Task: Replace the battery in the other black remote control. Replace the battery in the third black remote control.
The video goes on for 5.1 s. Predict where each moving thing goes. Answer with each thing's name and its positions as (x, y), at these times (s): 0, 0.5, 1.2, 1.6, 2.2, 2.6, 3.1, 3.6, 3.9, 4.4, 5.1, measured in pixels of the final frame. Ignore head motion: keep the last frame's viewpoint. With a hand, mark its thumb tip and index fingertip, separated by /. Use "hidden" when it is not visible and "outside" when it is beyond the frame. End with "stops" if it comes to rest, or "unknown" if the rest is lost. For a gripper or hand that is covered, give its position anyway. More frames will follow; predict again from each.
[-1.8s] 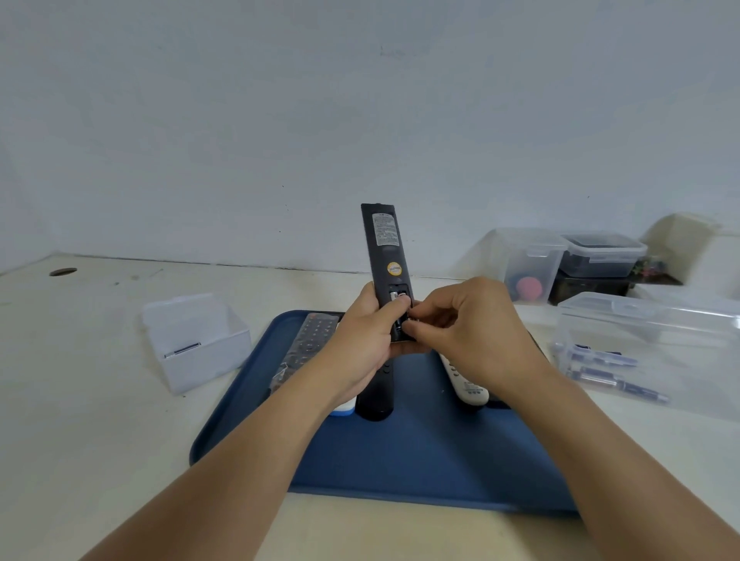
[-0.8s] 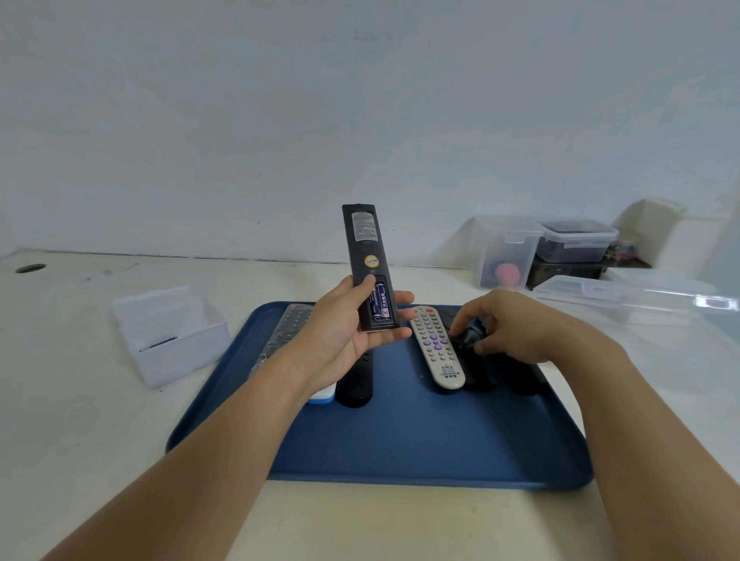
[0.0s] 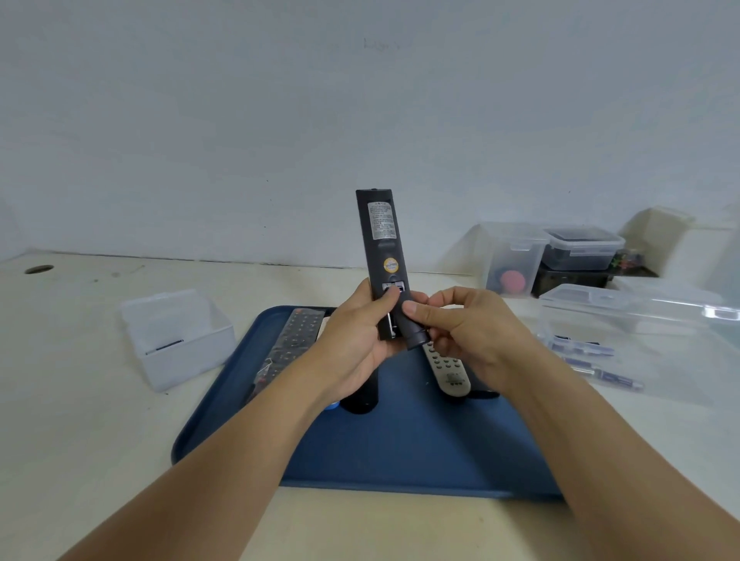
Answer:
black remote with white face and colorful buttons: (385, 264) (391, 269) (391, 273) (391, 273) (408, 317) (398, 359) (415, 362) stops
small black battery cover: (413, 326) (401, 318) (397, 304) (396, 312) hidden hidden hidden hidden hidden hidden hidden
slim rounded black remote: (362, 387) (362, 387) (362, 387) (362, 387) (362, 387) (362, 387) (347, 376) (416, 304) (412, 327) (412, 315) (398, 324)
long curved black battery cover: hidden hidden hidden hidden hidden hidden hidden (440, 289) (424, 295) (433, 279) (439, 363)
left hand: (396, 288)/(411, 287) (394, 282)/(417, 284) (397, 286)/(420, 280) (396, 289)/(416, 284) (377, 313)/(382, 295) (341, 346)/(341, 327) (335, 344)/(340, 328) (401, 286)/(408, 299) (409, 316)/(424, 325) (414, 298)/(418, 319) (406, 298)/(411, 308)
right hand: (401, 310)/(429, 306) (394, 294)/(434, 315) (390, 328)/(392, 259) (390, 346)/(397, 256) (417, 319)/(413, 332) (405, 352)/(415, 346) (335, 400)/(356, 371) (447, 256)/(455, 282) (401, 301)/(418, 280) (423, 268)/(427, 260) (427, 273)/(433, 266)

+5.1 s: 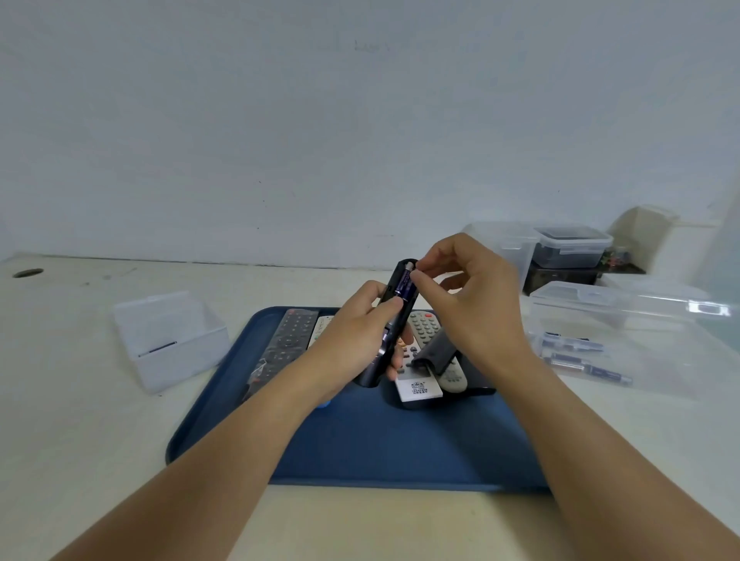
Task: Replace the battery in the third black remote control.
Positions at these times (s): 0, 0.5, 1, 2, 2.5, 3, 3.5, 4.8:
slim rounded black remote: (388, 323) (382, 331) (387, 337) (380, 273) (366, 276) (359, 276) (359, 270) (397, 324)
purple batteries: (404, 287) hidden hidden (380, 309) (373, 311) (371, 315) (368, 308) (413, 291)
left hand: (399, 298)/(403, 307) (399, 296)/(386, 315) (402, 298)/(409, 311) (378, 274)/(399, 267) (362, 271)/(386, 256) (364, 275)/(381, 250) (362, 269)/(379, 252) (415, 307)/(421, 308)
right hand: (418, 273)/(425, 265) (413, 276)/(405, 277) (409, 272)/(412, 270) (373, 302)/(383, 331) (385, 306)/(386, 300) (378, 304)/(373, 299) (373, 308)/(371, 295) (421, 270)/(425, 274)

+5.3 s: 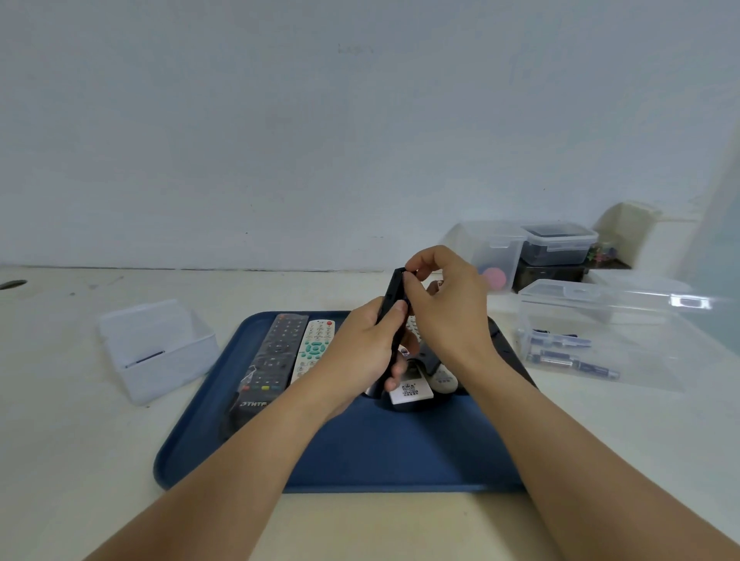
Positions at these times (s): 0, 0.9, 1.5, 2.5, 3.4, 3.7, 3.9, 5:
slim rounded black remote: (390, 327) (399, 316) (394, 316) (405, 325) (398, 312) (392, 309) (394, 309) (491, 322)
purple batteries: hidden hidden (408, 277) hidden hidden (408, 283) (431, 279) hidden
left hand: (405, 301)/(411, 325) (415, 292)/(423, 315) (413, 289)/(423, 286) (418, 307)/(427, 312) (412, 295)/(419, 296) (404, 289)/(413, 286) (407, 289)/(412, 292) (523, 302)/(518, 307)
right hand: (413, 273)/(408, 270) (420, 278)/(414, 268) (417, 264)/(421, 257) (425, 277)/(428, 264) (418, 277)/(423, 269) (409, 266)/(414, 267) (432, 266)/(435, 269) (653, 243)/(620, 266)

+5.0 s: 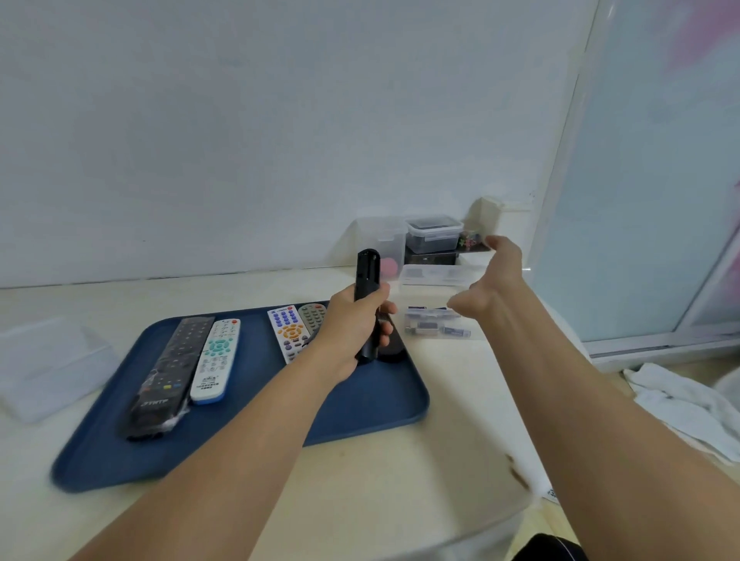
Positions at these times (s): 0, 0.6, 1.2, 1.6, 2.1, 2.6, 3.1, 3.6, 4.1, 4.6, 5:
slim rounded black remote: (368, 304) (158, 293) outside outside outside outside outside outside outside outside outside
black and silver battery: hidden hidden hidden (59, 397) (59, 397) (49, 400) hidden hidden hidden hidden (58, 341)
small white lidded plastic box: (52, 370) (52, 370) (52, 370) (25, 367) (21, 371) (34, 367) (32, 364) (25, 361) (33, 360) (25, 360) (38, 368)
left hand: (390, 286)/(389, 290) (190, 277)/(193, 277) outside outside outside outside outside outside outside outside outside
right hand: (471, 234)/(456, 252) (209, 316)/(202, 326) (65, 352)/(71, 368) (65, 382)/(31, 341) (52, 372)/(17, 370) (82, 381)/(61, 394) (82, 381)/(75, 387) (40, 397)/(36, 390) (23, 405)/(42, 393) (37, 379)/(45, 375) (20, 327)/(36, 333)

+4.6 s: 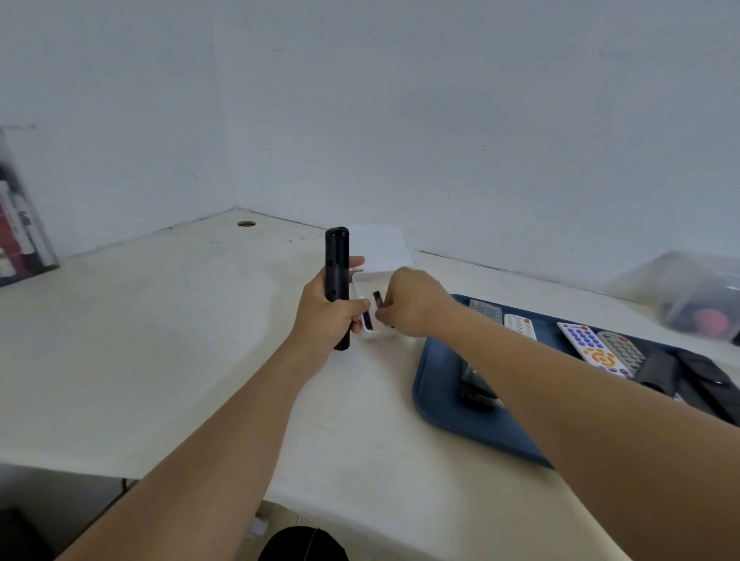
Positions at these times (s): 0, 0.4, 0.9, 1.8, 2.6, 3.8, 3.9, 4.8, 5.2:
slim rounded black remote: (336, 288) (329, 293) (484, 289) (580, 323) (598, 346) (587, 321) (581, 315) (596, 325) (594, 333)
black and silver battery: (379, 302) (424, 267) (579, 291) (696, 310) hidden (683, 277) (673, 273) (695, 284) (694, 291)
black and silver battery: hidden (424, 288) (551, 318) hidden hidden (618, 296) (609, 291) (622, 286) (620, 291)
left hand: (364, 306)/(365, 264) (362, 288)/(348, 278) (507, 245)/(514, 280) (626, 311)/(616, 320) (619, 301)/(620, 329) (609, 291)/(608, 299) (609, 296)/(600, 294) (636, 313)/(617, 299) (620, 309)/(616, 313)
right hand: (384, 311)/(402, 311) (417, 269)/(415, 277) (527, 293)/(530, 305) (637, 290)/(634, 307) (625, 281)/(613, 288) (631, 282)/(614, 289) (630, 282)/(619, 289) (626, 280)/(636, 299) (637, 279)/(640, 297)

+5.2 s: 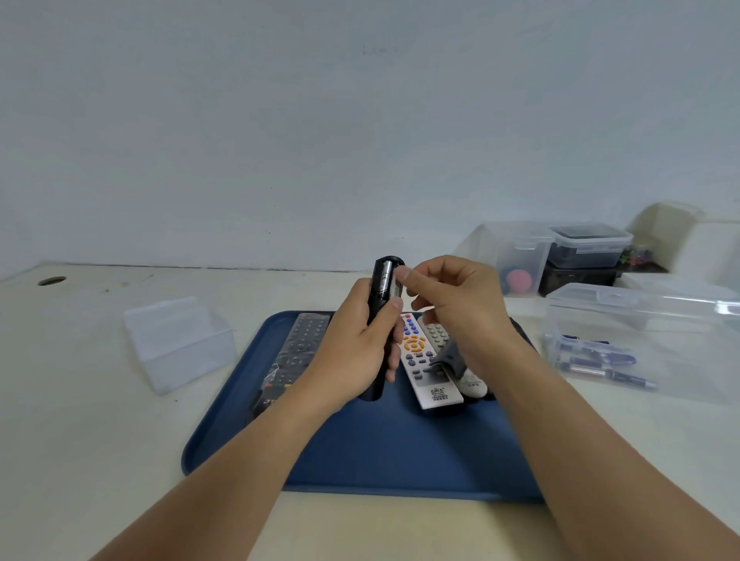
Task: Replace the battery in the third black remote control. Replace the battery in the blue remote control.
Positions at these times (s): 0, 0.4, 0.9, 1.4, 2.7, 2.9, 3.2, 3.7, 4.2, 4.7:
slim rounded black remote: (380, 327) (380, 339) (382, 346) (381, 338) (402, 317) (394, 317) (379, 280) (369, 373) stops
long curved black battery cover: (451, 359) (466, 350) (468, 343) (443, 312) (424, 288) (412, 293) (395, 265) hidden hidden hidden
black and silver battery: (385, 278) (387, 288) (393, 296) hidden hidden hidden hidden hidden hidden hidden
black and silver battery: (395, 280) (398, 292) (403, 299) (403, 282) hidden hidden hidden hidden hidden hidden
blue remote with white face: (337, 406) (337, 406) (337, 406) (337, 406) (337, 406) (337, 406) (337, 406) (337, 406) (328, 363) (390, 304)
left hand: (396, 298)/(396, 303) (396, 307)/(398, 321) (397, 309)/(404, 327) (388, 309)/(418, 319) (364, 278)/(417, 302) (357, 280)/(408, 305) (329, 259)/(346, 292) (357, 377)/(337, 343) (352, 354)/(321, 347) (385, 289)/(398, 292)
right hand: (401, 266)/(410, 282) (498, 344)/(435, 343) (479, 363)/(449, 340) (436, 297)/(417, 285) (412, 299)/(428, 259) (403, 299)/(420, 257) (409, 266)/(412, 256) (368, 411)/(369, 377) (356, 359)/(377, 349) (402, 270)/(385, 277)

